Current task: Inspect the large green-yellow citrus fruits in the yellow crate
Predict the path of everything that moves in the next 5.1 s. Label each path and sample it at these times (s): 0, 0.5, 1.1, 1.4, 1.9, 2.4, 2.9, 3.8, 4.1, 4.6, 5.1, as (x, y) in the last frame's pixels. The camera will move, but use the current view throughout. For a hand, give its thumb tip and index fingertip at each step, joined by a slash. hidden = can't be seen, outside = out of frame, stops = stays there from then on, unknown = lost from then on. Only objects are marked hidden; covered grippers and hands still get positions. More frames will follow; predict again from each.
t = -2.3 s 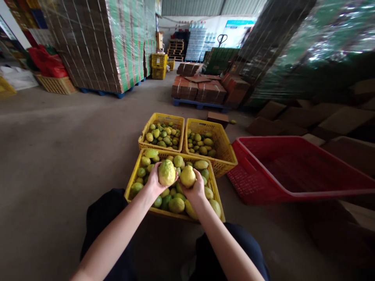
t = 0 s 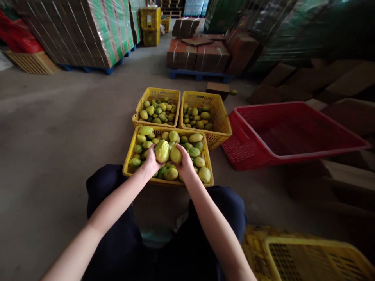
large bumpy green-yellow citrus: (163, 149) (164, 147) (170, 154) (163, 156) (157, 161) (173, 149) (174, 151) (173, 155) (176, 153) stops
smoother pointed yellow citrus: (176, 155) (182, 148) (177, 140) (164, 142) (155, 141) (157, 147) (158, 151) (160, 144) stops
right hand: (176, 145)/(175, 146) (186, 139)/(182, 140) (176, 144)/(177, 137) (153, 165)/(160, 146) (153, 167)/(153, 151) (163, 154)/(174, 139) (162, 156)/(172, 142) (176, 142)/(172, 147) (179, 144)/(171, 148) stops

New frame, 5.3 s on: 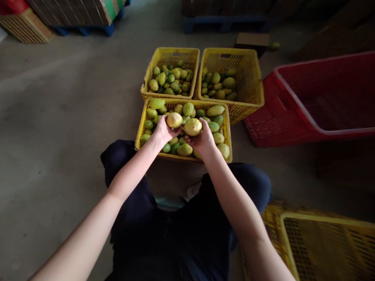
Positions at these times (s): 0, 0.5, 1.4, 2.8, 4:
left hand: (167, 114)/(173, 115) (166, 109)/(176, 110) (166, 103)/(173, 114) (170, 108)/(172, 111) (167, 109)/(171, 108)
right hand: (198, 115)/(184, 126) (185, 119)/(196, 117) (181, 132)/(193, 110) (205, 119)/(201, 120) (202, 116)/(201, 119)

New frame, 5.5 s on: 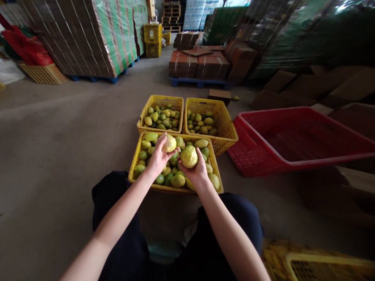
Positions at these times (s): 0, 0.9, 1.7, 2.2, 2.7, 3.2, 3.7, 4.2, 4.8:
smoother pointed yellow citrus: (169, 144) (176, 151) (171, 150) (170, 148) (170, 144) (165, 145) (164, 147) (160, 146) (159, 146)
left hand: (167, 136)/(167, 132) (189, 159)/(179, 144) (171, 136)/(172, 142) (170, 138)/(169, 139) (166, 136)/(174, 137) (162, 136)/(170, 137) (161, 140)/(170, 135) (156, 139)/(163, 137) (153, 140)/(161, 137)
right hand: (194, 146)/(188, 149) (192, 147)/(188, 145) (192, 146)/(186, 146) (190, 147)/(185, 146) (191, 146)/(187, 147) (191, 146)/(186, 147) (192, 147)/(186, 147) (195, 151)/(194, 152) (201, 150)/(200, 151)

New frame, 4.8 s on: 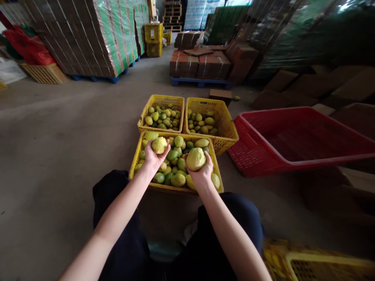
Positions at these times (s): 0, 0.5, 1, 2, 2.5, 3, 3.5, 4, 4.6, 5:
large bumpy green-yellow citrus: (196, 158) (191, 156) (193, 162) (189, 155) (193, 154) (193, 167) (192, 158) (202, 153) (208, 153) (205, 155)
smoother pointed yellow citrus: (159, 145) (158, 146) (162, 151) (167, 148) (168, 148) (167, 161) (164, 147) (166, 152) (161, 161) (162, 167)
left hand: (154, 139)/(162, 136) (154, 142)/(160, 135) (163, 139)/(165, 139) (163, 141)/(171, 137) (165, 143)/(172, 139) (172, 142)/(171, 155) (161, 141)/(166, 137) (165, 145)/(171, 146) (164, 152)/(165, 158) (158, 154)/(157, 163)
right hand: (202, 149)/(201, 150) (194, 148)/(192, 147) (196, 148)/(193, 150) (196, 146)/(190, 145) (201, 147)/(191, 144) (198, 153)/(187, 155) (196, 150)/(193, 148) (207, 146)/(203, 143) (216, 146)/(214, 142) (209, 147)/(206, 145)

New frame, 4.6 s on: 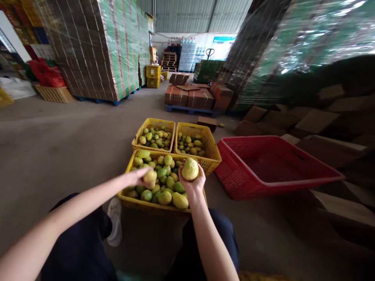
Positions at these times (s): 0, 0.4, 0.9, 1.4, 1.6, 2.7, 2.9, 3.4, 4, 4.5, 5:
large bumpy green-yellow citrus: (190, 169) (188, 171) hidden hidden hidden (198, 168) (202, 167) (202, 169) (183, 163) (161, 156) (160, 159)
smoother pointed yellow citrus: (150, 177) (151, 183) (151, 183) (151, 183) (151, 183) (151, 183) (151, 183) (166, 161) (149, 153) (147, 156) (147, 158)
left hand: (153, 167)/(153, 173) (147, 169)/(145, 178) (132, 185)/(132, 185) (132, 184)/(131, 183) (134, 182)/(133, 182) (151, 186)/(152, 181) (153, 191)/(155, 183) (162, 154)/(168, 162) (141, 147)/(152, 145) (139, 144)/(151, 149) (139, 147)/(151, 152)

